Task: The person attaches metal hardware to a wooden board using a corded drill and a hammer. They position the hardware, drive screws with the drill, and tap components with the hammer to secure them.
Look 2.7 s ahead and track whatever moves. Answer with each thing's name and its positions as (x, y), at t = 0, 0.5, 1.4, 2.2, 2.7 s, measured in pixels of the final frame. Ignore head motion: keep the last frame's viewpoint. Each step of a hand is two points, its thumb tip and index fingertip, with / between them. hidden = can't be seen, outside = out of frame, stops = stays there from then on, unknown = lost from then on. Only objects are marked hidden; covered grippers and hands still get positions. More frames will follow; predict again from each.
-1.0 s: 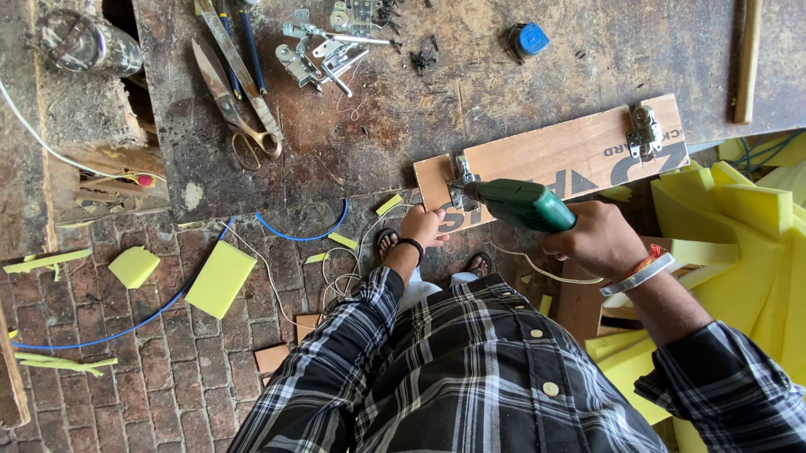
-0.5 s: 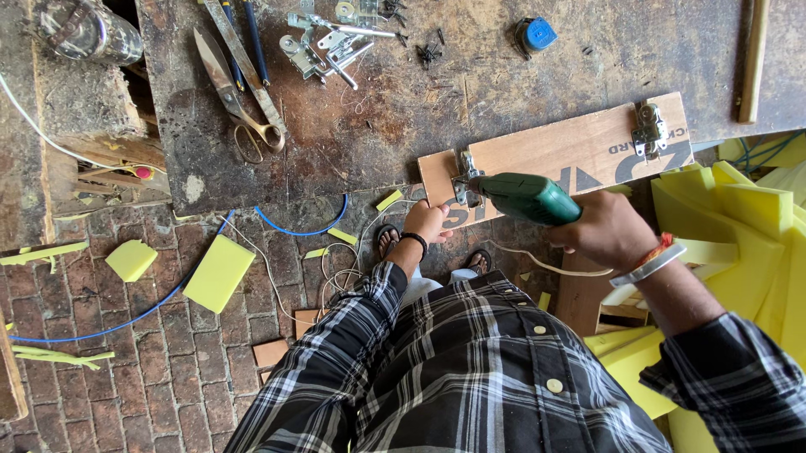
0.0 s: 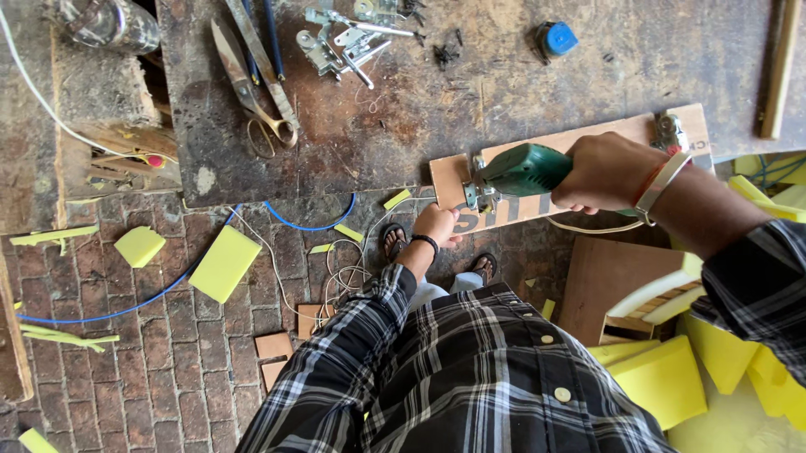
green corded drill: (526, 170) (518, 175) (505, 184) (664, 233) (749, 105)
wooden board with metal fittings: (569, 166) (568, 167) (568, 173) (577, 100) (590, 42)
left hand: (455, 211)/(453, 216) (458, 211)/(451, 216) (451, 205)/(453, 214) (406, 118)/(438, 139) (563, 80)/(554, 79)
right hand: (560, 202)/(574, 203) (567, 198)/(579, 188) (549, 205)/(558, 197) (643, 278)/(643, 265) (723, 138)/(739, 140)

